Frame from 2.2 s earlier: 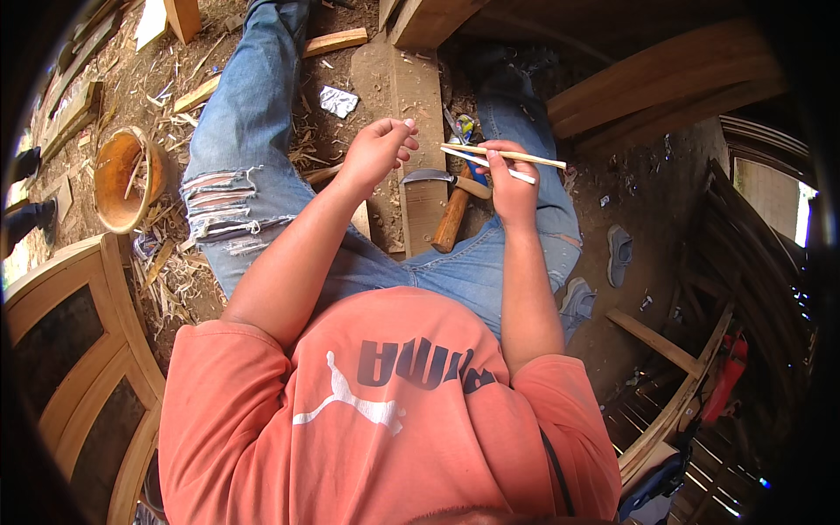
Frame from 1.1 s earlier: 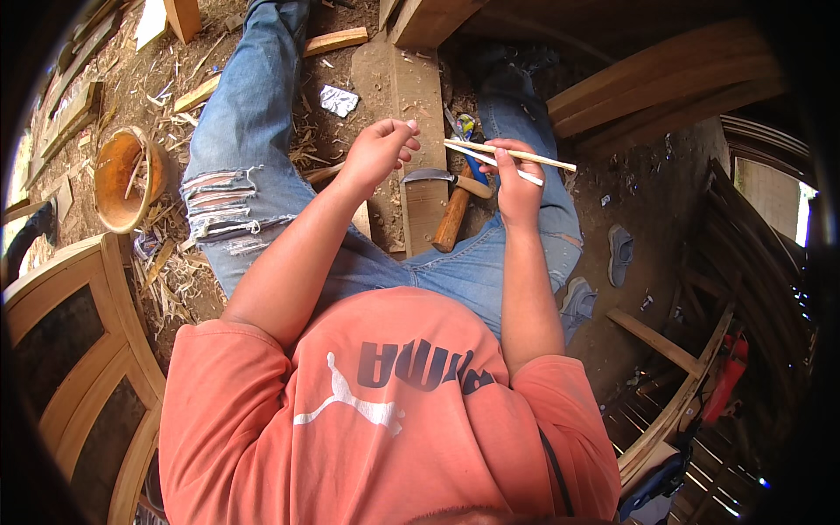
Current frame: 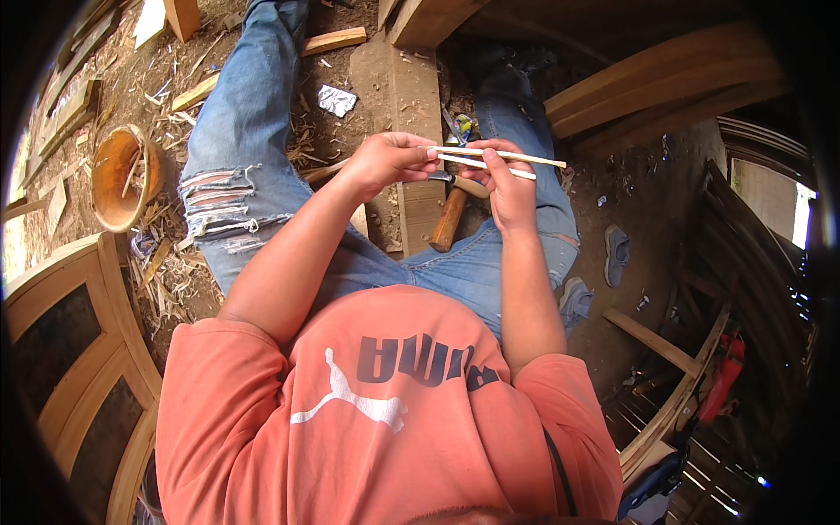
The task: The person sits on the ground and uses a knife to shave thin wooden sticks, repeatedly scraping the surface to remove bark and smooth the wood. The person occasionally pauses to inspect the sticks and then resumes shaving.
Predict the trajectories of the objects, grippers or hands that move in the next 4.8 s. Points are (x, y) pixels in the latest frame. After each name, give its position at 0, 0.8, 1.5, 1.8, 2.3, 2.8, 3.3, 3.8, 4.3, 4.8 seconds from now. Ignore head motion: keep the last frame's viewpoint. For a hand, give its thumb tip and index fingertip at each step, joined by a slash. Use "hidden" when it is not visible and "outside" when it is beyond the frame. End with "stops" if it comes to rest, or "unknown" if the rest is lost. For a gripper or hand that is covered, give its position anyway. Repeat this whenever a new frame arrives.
long thin wooden stick: (501, 155) (503, 155) (502, 155) (506, 157) (512, 154) (510, 153) (514, 153) (499, 147) (482, 154) (474, 144)
short thin wooden stick: (486, 165) (487, 164) (486, 166) (493, 166) (495, 161) (491, 161) (495, 159) (486, 158) (469, 162) (463, 153)
left hand: (432, 148)/(433, 148) (429, 149)/(431, 151) (425, 150)/(430, 152) (433, 152)/(437, 152) (423, 138)/(426, 139) (416, 139)/(418, 143) (420, 140)/(420, 145) (409, 132)/(404, 129) stops
right hand: (488, 150)/(479, 144) (499, 147)/(488, 143) (495, 151)/(487, 146) (503, 153)/(496, 147) (507, 149)/(502, 143) (505, 147)/(496, 141) (511, 146)/(502, 140) (486, 141)/(480, 137) (469, 148)/(464, 145) (460, 138)/(455, 134)

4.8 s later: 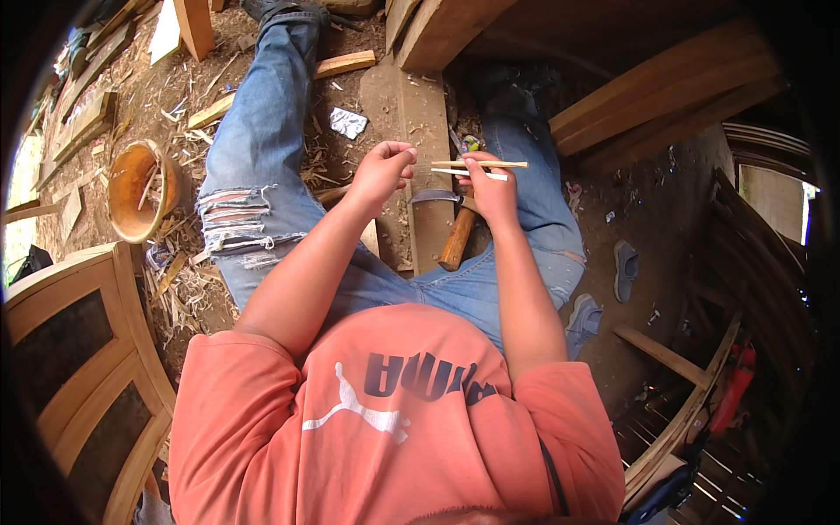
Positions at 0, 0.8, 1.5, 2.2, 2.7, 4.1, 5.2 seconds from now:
long thin wooden stick: (480, 164) (491, 159) (475, 150) (489, 169) (491, 172) (499, 167) (477, 177)
short thin wooden stick: (470, 173) (479, 169) (465, 161) (476, 180) (478, 184) (486, 179) (469, 188)
left hand: (414, 152)/(412, 152) (412, 149)/(410, 149) (411, 149)/(410, 150) (419, 152)/(409, 148) (420, 151)/(414, 153) (437, 179)/(444, 185) (433, 204)/(435, 207)
right hand: (467, 159)/(462, 155) (479, 155)/(474, 152) (461, 148)/(457, 145) (478, 164)/(471, 161) (485, 169)/(476, 166) (491, 169)/(483, 165) (463, 183)/(456, 178)

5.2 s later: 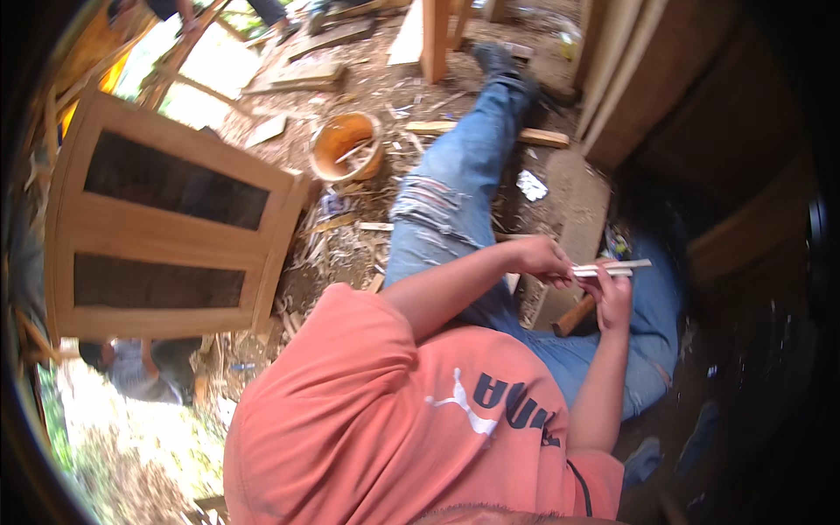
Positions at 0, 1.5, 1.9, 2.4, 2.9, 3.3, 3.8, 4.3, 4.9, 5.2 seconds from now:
long thin wooden stick: (612, 265) (573, 240) (567, 238) (568, 236) (582, 232) (582, 232) (573, 240) (562, 224) (559, 218) (559, 218)
short thin wooden stick: (602, 273) (567, 247) (562, 244) (564, 244) (578, 239) (578, 238) (568, 245) (565, 230) stops
wooden-handled hammer: (579, 311) (579, 311) (579, 311) (581, 307) (615, 304) (625, 322) (646, 297) (607, 260) (601, 254) (602, 253)
blue-handled blade tool: hidden (621, 257) (622, 262) (634, 276) stops
left hand: (570, 273)/(571, 278) (543, 249)/(539, 256) (539, 246)/(535, 253) (541, 246)/(537, 255) (554, 244)/(552, 252) (553, 245)/(551, 252) (544, 247)/(542, 253) (543, 225)/(538, 230) (538, 219)/(534, 224) (538, 219)/(533, 225)
right hand: (599, 267)/(596, 262) (603, 266)/(607, 272) (597, 277)/(603, 282) (567, 296)/(593, 293) (604, 303)/(624, 298) (632, 336)/(634, 330) (622, 319)/(627, 299) (584, 296)/(598, 287) stops

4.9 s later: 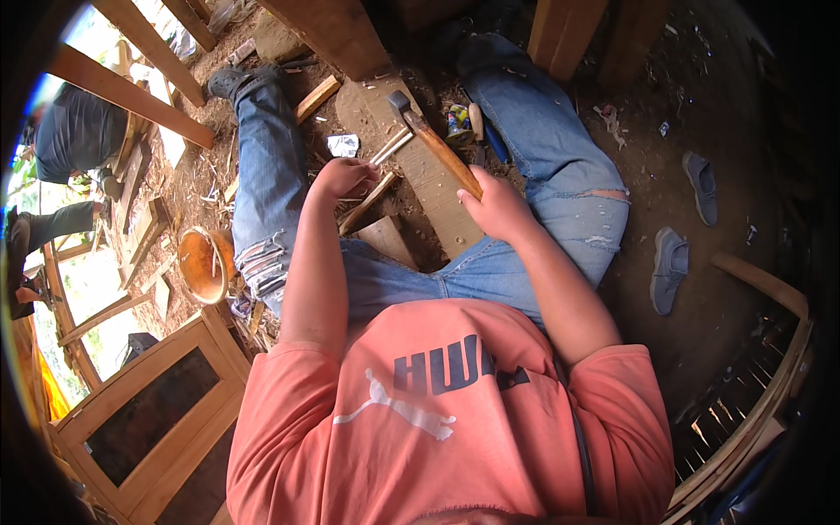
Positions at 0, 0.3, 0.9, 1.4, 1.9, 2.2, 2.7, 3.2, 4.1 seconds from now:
short thin wooden stick: (394, 150) (394, 149) (387, 172) (390, 203) stops
wooden-handled hammer: (440, 150) (440, 148) (441, 146) (438, 147) (439, 150) (437, 150) (443, 150) (456, 146) (447, 146)
left hand: (372, 166)/(375, 171) (372, 165)/(374, 172) (369, 193)/(364, 182) (399, 141)/(395, 129) (397, 137)/(400, 132) (398, 137)/(401, 133) (400, 141)/(403, 135) (412, 130)/(411, 131) (397, 134)/(400, 136)
right hand: (461, 194)/(469, 170) (462, 192)/(469, 169) (466, 190)/(473, 172) (462, 191)/(472, 168) (461, 193)/(468, 170) (461, 195)/(468, 172) (464, 189)/(470, 169) (473, 181)/(475, 174) (465, 190)/(470, 176)

